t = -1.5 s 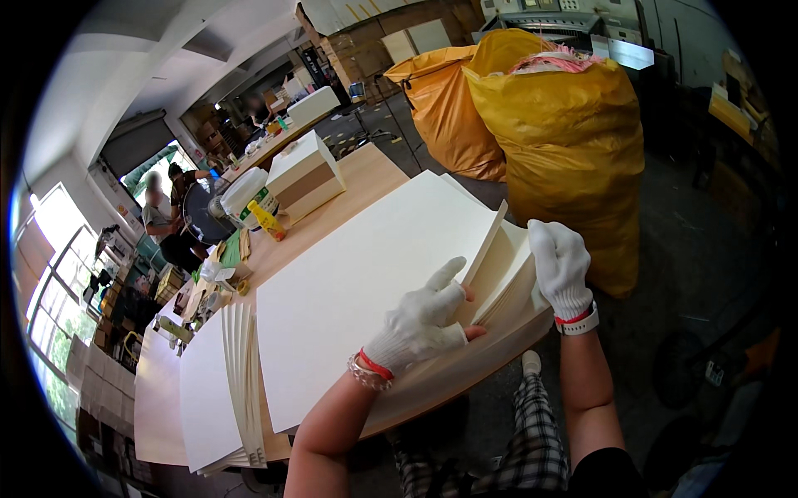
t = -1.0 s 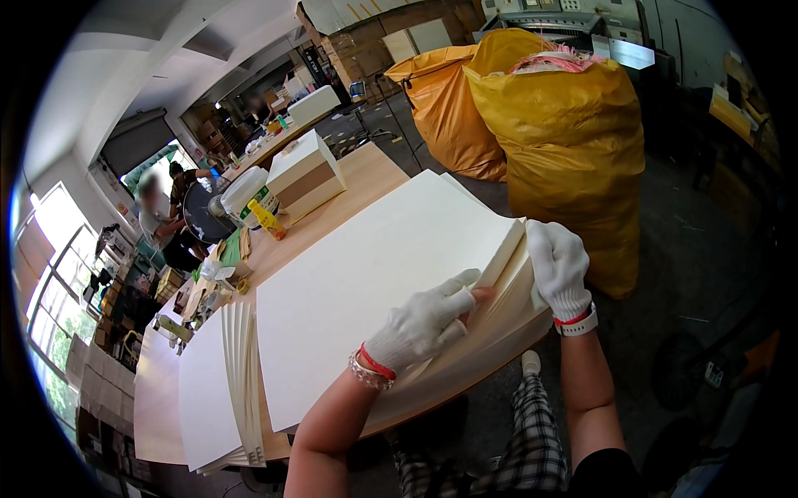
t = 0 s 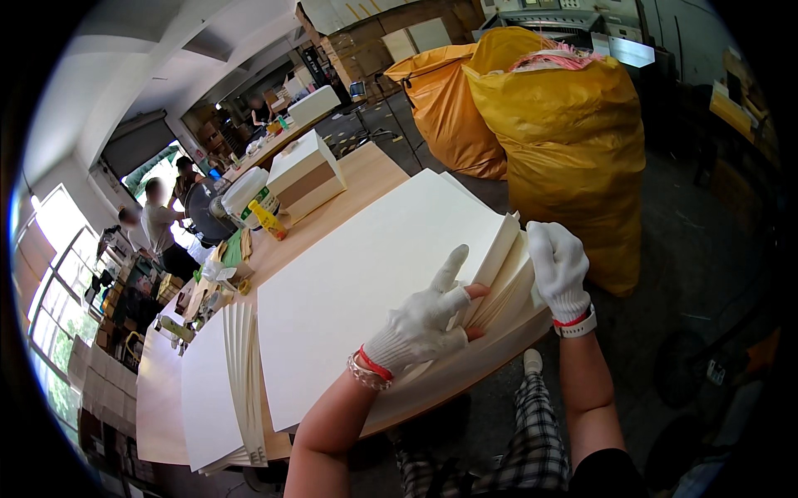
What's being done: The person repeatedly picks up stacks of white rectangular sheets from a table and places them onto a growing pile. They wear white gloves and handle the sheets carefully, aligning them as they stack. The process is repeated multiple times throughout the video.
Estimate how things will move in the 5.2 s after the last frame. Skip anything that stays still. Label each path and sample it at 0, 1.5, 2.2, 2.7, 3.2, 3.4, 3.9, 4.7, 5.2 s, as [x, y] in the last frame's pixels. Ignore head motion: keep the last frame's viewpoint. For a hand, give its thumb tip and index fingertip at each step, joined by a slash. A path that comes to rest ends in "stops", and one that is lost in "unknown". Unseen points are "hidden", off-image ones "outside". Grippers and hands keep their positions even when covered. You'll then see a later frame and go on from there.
bundle of white sheets: [377, 276] [385, 267] [381, 272] [381, 272] [383, 272] [385, 273] [387, 270] stops
left hand: [475, 333]/[481, 295] [483, 331]/[475, 297] [474, 327]/[491, 292] [465, 325]/[499, 291] [470, 326]/[488, 297] [463, 327]/[490, 300] [471, 328]/[489, 297] [489, 328]/[483, 297] [466, 319]/[498, 289]
right hand: [533, 235]/[531, 226] [535, 242]/[534, 249] [539, 242]/[536, 245] [537, 242]/[534, 246] [537, 242]/[534, 250] [536, 242]/[535, 252] [536, 247]/[535, 249] [536, 249]/[535, 255] [533, 248]/[534, 259]

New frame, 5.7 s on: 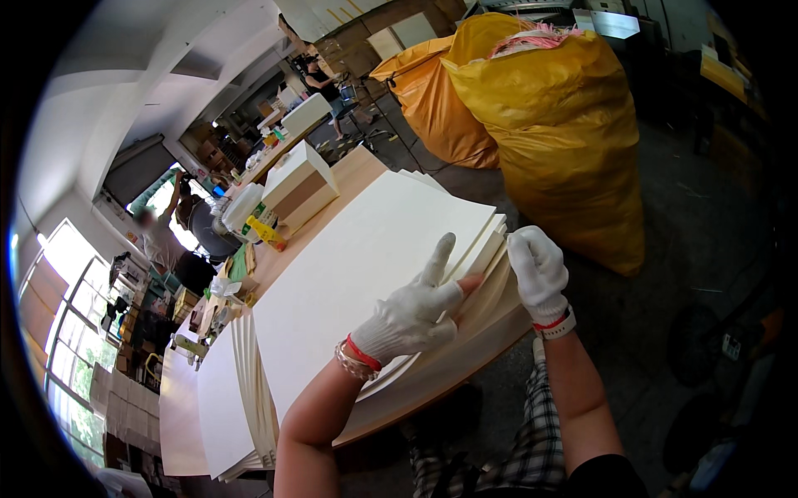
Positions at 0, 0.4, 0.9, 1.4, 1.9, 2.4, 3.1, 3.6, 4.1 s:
bundle of white sheets: [364, 273] [364, 274] [364, 274] [366, 270] [365, 271] [359, 280] [359, 289] [356, 282] [351, 309]
left hand: [446, 323]/[471, 283] [455, 323]/[469, 286] [452, 323]/[465, 295] [441, 317]/[470, 286] [451, 318]/[458, 295] [454, 325]/[453, 308] [381, 446]/[389, 430] [265, 331]/[292, 327] [290, 393]/[280, 360]
right hand: [507, 243]/[507, 249] [508, 244]/[507, 245] [507, 247]/[504, 244] [533, 277]/[535, 273] [509, 246]/[506, 246] [521, 256]/[515, 249] [398, 345]/[375, 346] [369, 332]/[365, 331] [412, 384]/[419, 350]

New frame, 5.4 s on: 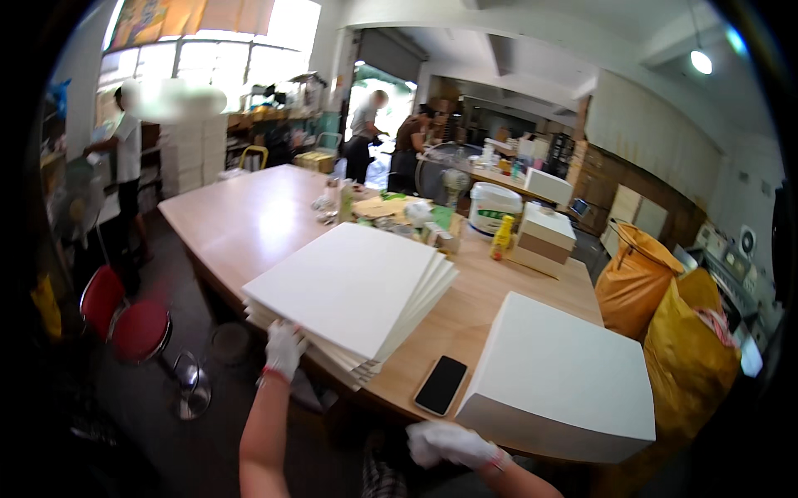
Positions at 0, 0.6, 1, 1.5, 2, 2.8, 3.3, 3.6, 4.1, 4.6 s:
bundle of white sheets: [349, 284] [391, 287] stops
left hand: [288, 325]/[285, 317] [562, 426]/[577, 415] [596, 428]/[598, 423] [604, 424]/[603, 418] [604, 424]/[619, 406] [600, 430]/[617, 415] [606, 424]/[626, 410] [606, 431]/[622, 415] [604, 422]/[625, 415] [606, 431]/[613, 414]
right hand: [434, 429]/[423, 434] [642, 435]/[642, 439] [652, 419]/[650, 433] [658, 398]/[665, 389] [659, 400]/[666, 389] [661, 396]/[666, 387] [659, 399]/[667, 388] [659, 400]/[667, 390] [661, 401]/[659, 402] [661, 403]/[665, 397]

